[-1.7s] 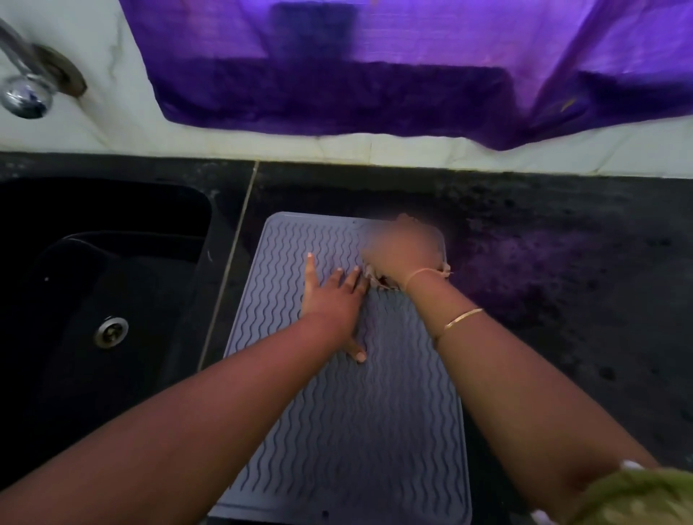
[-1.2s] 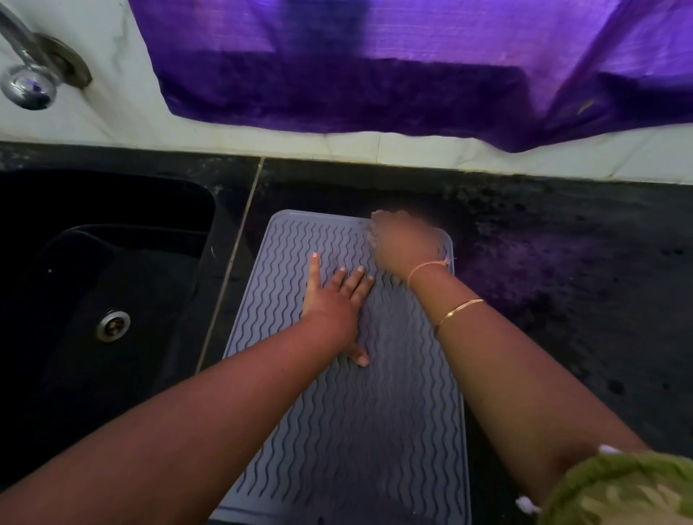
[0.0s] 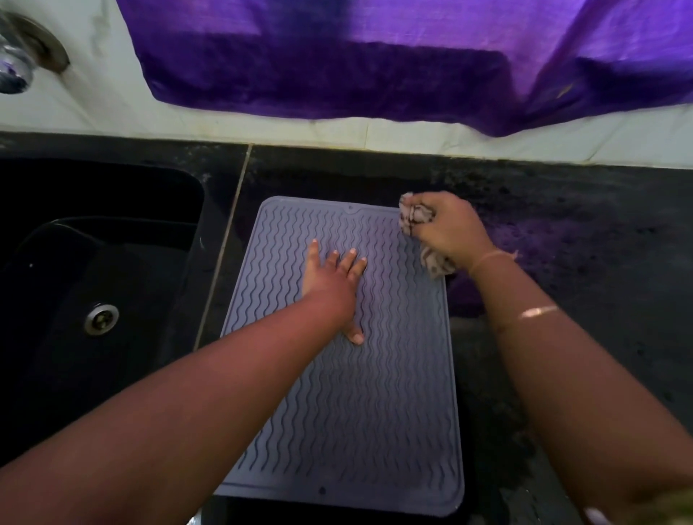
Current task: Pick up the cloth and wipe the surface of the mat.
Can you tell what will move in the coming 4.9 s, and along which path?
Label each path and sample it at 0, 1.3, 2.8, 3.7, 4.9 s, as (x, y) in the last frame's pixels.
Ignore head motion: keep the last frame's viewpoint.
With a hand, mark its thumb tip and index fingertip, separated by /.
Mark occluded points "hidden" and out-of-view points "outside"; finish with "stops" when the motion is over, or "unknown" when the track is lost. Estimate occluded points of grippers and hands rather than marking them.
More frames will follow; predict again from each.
checkered beige cloth: (422, 229) (394, 361) (414, 368) (452, 418) hidden
left hand: (362, 336)/(360, 249) (363, 335)/(358, 249) (329, 450)/(362, 339) (339, 443)/(354, 347) (368, 364)/(378, 264)
right hand: (407, 229)/(403, 200) (384, 368)/(384, 338) (406, 376)/(396, 345) (443, 420)/(448, 382) (356, 220)/(352, 195)

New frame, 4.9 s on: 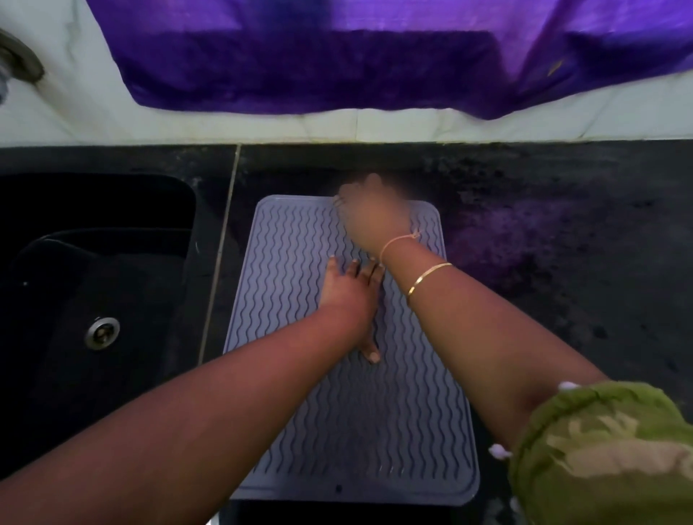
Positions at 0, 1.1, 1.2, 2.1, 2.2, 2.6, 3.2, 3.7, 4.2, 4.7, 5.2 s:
checkered beige cloth: hidden (421, 274) (426, 283) (426, 251) (422, 226) (423, 316) (414, 321) (436, 345) (426, 414) (406, 496) (416, 462)
left hand: (375, 357)/(378, 257) (374, 333)/(380, 258) (373, 333)/(380, 259) (372, 349)/(380, 258) (374, 355)/(381, 258) (372, 354)/(378, 256) (377, 356)/(378, 257) (374, 375)/(381, 313) (338, 412)/(382, 319) (337, 415)/(372, 329) (332, 416)/(372, 332)
right hand: (353, 214)/(347, 188) (416, 286)/(441, 267) (425, 255)/(440, 253) (423, 246)/(438, 224) (418, 214)/(434, 196) (417, 333)/(430, 296) (411, 320)/(426, 296) (424, 315)/(434, 300) (420, 453)/(441, 402) (399, 458)/(417, 419) (427, 490)/(425, 438)

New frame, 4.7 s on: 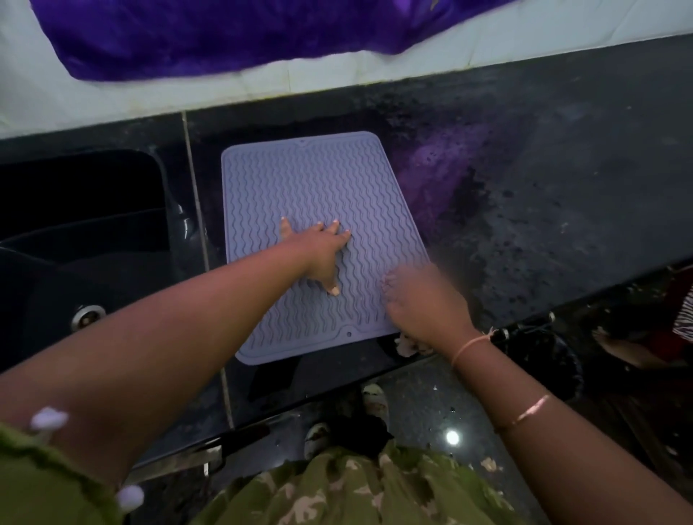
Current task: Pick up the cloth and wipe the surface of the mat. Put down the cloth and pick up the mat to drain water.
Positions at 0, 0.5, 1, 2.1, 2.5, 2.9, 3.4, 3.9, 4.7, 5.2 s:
checkered beige cloth: (401, 325) (402, 301) (407, 227) (478, 315) (449, 259) (431, 222) (457, 203) (469, 181) (462, 194) (462, 194)
left hand: (335, 293)/(345, 227) (332, 295)/(346, 229) (335, 295)/(350, 229) (352, 308)/(349, 232) (396, 254)/(385, 222) (425, 175)/(433, 206) (473, 163)/(467, 190) (475, 151)/(454, 174) (351, 274)/(348, 259) (323, 349)/(317, 313)
right hand: (389, 298)/(396, 274) (414, 314)/(404, 284) (391, 210)/(389, 196) (444, 299)/(435, 292) (439, 244)/(435, 232) (452, 180)/(436, 187) (471, 167)/(465, 172) (471, 141)/(474, 140) (374, 245)/(366, 232) (341, 309)/(333, 294)

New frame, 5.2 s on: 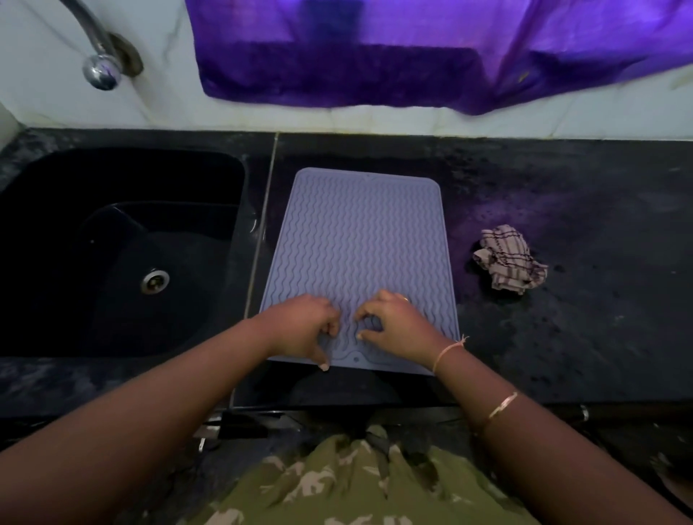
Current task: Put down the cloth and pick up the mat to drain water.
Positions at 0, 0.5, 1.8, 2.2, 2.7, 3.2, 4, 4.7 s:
gray silicone drying mat: (363, 262) (362, 253) (367, 21) (364, 48) (372, 68) (363, 35) (354, 71) (356, 54)
left hand: (329, 366)/(335, 331) (341, 314)/(333, 310) outside outside outside outside outside outside
right hand: (357, 334)/(354, 319) (341, 338)/(354, 316) outside outside outside outside outside outside

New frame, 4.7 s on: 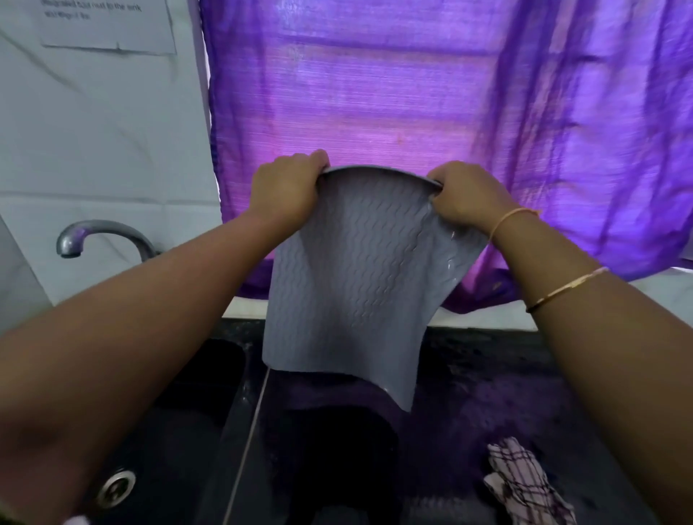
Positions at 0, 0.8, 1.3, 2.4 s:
gray silicone drying mat: (353, 279) (364, 337) (355, 446) (342, 492)
left hand: (308, 171)/(316, 164) (300, 347)/(322, 336) outside outside
right hand: (438, 199)/(428, 202) (435, 343)/(416, 332) outside outside

